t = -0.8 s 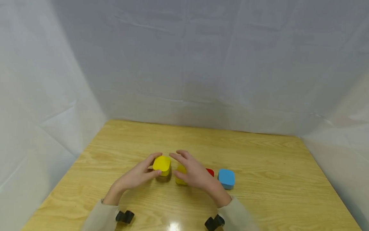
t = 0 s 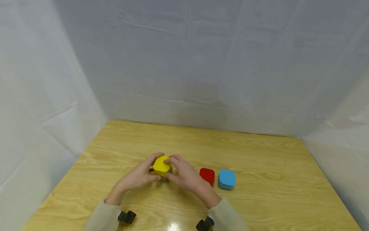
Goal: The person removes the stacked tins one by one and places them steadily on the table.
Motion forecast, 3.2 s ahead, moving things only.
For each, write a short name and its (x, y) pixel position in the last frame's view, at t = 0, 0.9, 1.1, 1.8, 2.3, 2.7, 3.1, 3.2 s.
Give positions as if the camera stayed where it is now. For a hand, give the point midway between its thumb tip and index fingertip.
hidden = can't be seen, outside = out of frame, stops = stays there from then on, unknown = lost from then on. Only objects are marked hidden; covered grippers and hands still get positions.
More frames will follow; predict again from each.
yellow rounded square tin: (163, 166) (163, 166) (164, 166) (179, 163) (193, 161) (203, 161) (210, 161) (213, 161)
right hand: (161, 167) (159, 165) (159, 164) (174, 161) (187, 159) (196, 159) (204, 161) (206, 160)

